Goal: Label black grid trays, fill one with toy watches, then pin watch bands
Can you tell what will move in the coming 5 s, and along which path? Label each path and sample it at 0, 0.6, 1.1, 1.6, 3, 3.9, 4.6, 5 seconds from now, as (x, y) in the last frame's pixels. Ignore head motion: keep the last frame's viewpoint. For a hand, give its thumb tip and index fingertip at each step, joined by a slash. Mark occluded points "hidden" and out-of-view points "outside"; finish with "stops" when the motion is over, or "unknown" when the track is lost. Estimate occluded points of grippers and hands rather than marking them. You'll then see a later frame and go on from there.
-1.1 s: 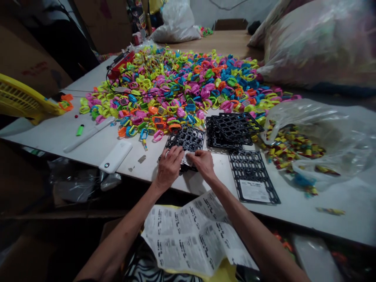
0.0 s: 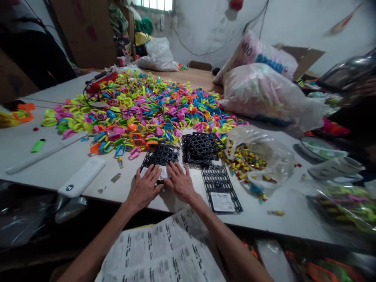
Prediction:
yellow-backed label sheet: (162, 252) (162, 252) (159, 273) (160, 232) (150, 228) (140, 213) (139, 212) (140, 220)
black grid tray: (200, 146) (197, 137) (167, 163) stops
torn white label piece: hidden hidden hidden hidden hidden hidden (173, 219) (186, 190)
left hand: (161, 183)/(162, 170) (144, 180)/(146, 170) (171, 218)/(173, 218) (165, 187)/(155, 194) (175, 196)/(174, 199) (166, 190)/(160, 200) (167, 194)/(163, 203) (168, 202)/(165, 210)
right hand: (167, 176)/(169, 164) (195, 154)/(192, 151) (190, 210)/(189, 201) (201, 184)/(194, 178) (182, 197)/(176, 179) (171, 194)/(169, 194) (184, 210)/(178, 213) (192, 184)/(198, 182)

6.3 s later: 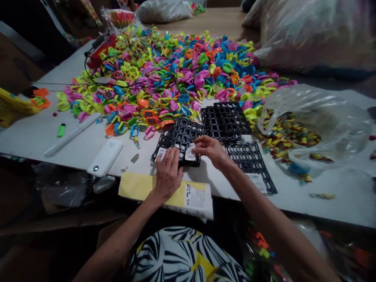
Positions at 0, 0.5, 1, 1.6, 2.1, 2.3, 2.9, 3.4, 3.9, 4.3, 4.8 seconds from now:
yellow-backed label sheet: (166, 194) (166, 194) (165, 204) (162, 205) (162, 208) (162, 208) (162, 215) (164, 212) (171, 216) (166, 189) (166, 189)
white printed label: (196, 197) (196, 197) (196, 197) (194, 199) (193, 199) (194, 199) (194, 203) (199, 201) (213, 179) (179, 156) (180, 153)
left hand: (180, 167)/(181, 149) (183, 169)/(190, 159) (184, 188)/(183, 191) (189, 187)/(190, 169) (189, 189)/(191, 172) (190, 187)/(191, 173) (192, 193)/(192, 174) (186, 184)/(193, 176) (194, 176)/(197, 173) (175, 151)/(172, 157) (174, 142)/(171, 147)
right hand: (193, 150)/(196, 143) (194, 151)/(194, 144) (193, 191)/(191, 186) (191, 194)/(189, 191) (190, 195)/(189, 197) (192, 194)/(188, 193) (191, 198)/(184, 200) (203, 211)/(204, 213) (222, 176)/(222, 171) (185, 160)/(185, 147) (184, 155)/(188, 152)

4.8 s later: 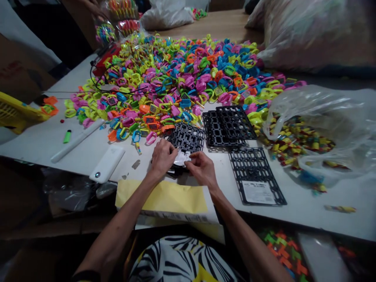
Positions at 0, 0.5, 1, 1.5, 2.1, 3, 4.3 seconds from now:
yellow-backed label sheet: (167, 201) (167, 201) (167, 201) (167, 201) (167, 201) (167, 201) (194, 203)
black grid tray: hidden hidden hidden hidden hidden (233, 125) (235, 117)
left hand: (175, 148)/(172, 153) (173, 142)/(169, 147) (182, 148)/(181, 150) (180, 146)/(180, 149) (180, 150)/(179, 142) (183, 165)/(186, 149) (171, 157)/(169, 159)
right hand: (185, 162)/(189, 159) (182, 164)/(186, 158) (185, 163)/(186, 159) (185, 163)/(186, 159) (185, 163)/(186, 158) (189, 164)/(190, 157) (241, 125)/(240, 128)

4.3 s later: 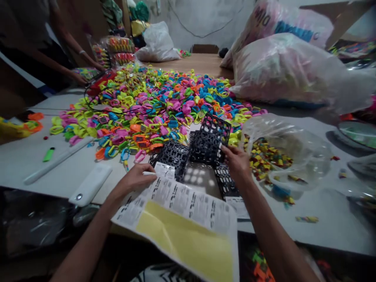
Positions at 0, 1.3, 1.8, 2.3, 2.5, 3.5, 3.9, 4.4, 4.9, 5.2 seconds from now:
yellow-backed label sheet: (179, 222) (179, 216) (177, 216) (178, 216) (177, 218) (192, 232) (192, 232) (183, 234) stops
black grid tray: (213, 139) (176, 153) (176, 153) (176, 153) (176, 153) (176, 153) (176, 153) hidden hidden hidden
black grid tray: hidden (203, 148) (203, 148) (203, 148) (203, 148) (203, 148) (207, 147) (182, 158) stops
white printed label: hidden (153, 182) (153, 182) (150, 184) (155, 190) (177, 164) (176, 165) hidden hidden hidden
left hand: (157, 175)/(156, 177) (156, 166)/(151, 175) (155, 166)/(150, 175) (156, 167)/(150, 175) (154, 168)/(150, 176) (171, 180)/(171, 181) (170, 180)/(171, 180) (161, 179)/(159, 181) (167, 172)/(163, 176) (168, 172)/(164, 177)
right hand: (218, 146)/(219, 147) (160, 169)/(157, 169) (160, 167)/(155, 165) (157, 175)/(152, 176) (163, 196)/(159, 202) (194, 156)/(198, 153) (215, 145)/(221, 145) (188, 161)/(193, 159) (175, 180)/(171, 182) (176, 187)/(172, 184)

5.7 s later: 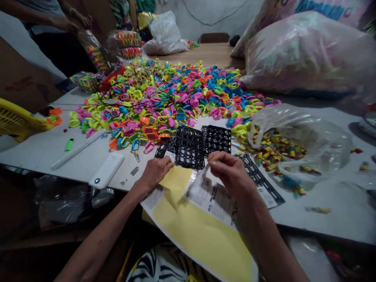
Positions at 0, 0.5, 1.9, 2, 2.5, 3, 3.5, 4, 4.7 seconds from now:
yellow-backed label sheet: (197, 219) (198, 221) (201, 220) (200, 220) (198, 211) (198, 214) (197, 214) (198, 213) (205, 215)
white printed label: (199, 182) (191, 156) hidden hidden hidden hidden hidden hidden hidden
white printed label: (219, 200) (219, 200) (219, 200) (219, 200) (201, 191) (201, 194) (202, 194) (201, 198) (199, 156)
left hand: (173, 164)/(170, 167) (187, 171)/(185, 173) (169, 168)/(167, 171) (170, 166)/(167, 169) (192, 169)/(187, 175) (192, 171)/(187, 178) (192, 171)/(186, 178) (190, 171)/(185, 177) (195, 172)/(195, 174)
right hand: (208, 164)/(212, 164) (196, 153)/(200, 153) (191, 169)/(190, 160) (196, 182)/(193, 177) (197, 176)/(191, 172) (200, 181)/(198, 182) (207, 184)/(202, 186) (208, 188)/(203, 190) (204, 153)/(208, 155)

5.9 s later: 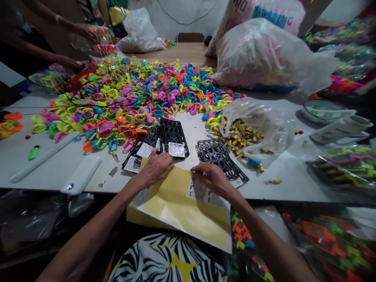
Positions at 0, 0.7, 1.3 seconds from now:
yellow-backed label sheet: (182, 200) (185, 205) (186, 207)
white printed label: (200, 188) (200, 190) (227, 170)
left hand: (174, 165)/(172, 167) (187, 171)/(183, 175) (218, 188)/(224, 173)
right hand: (195, 172)/(190, 171) (210, 187)/(209, 189) (228, 161)/(231, 163)

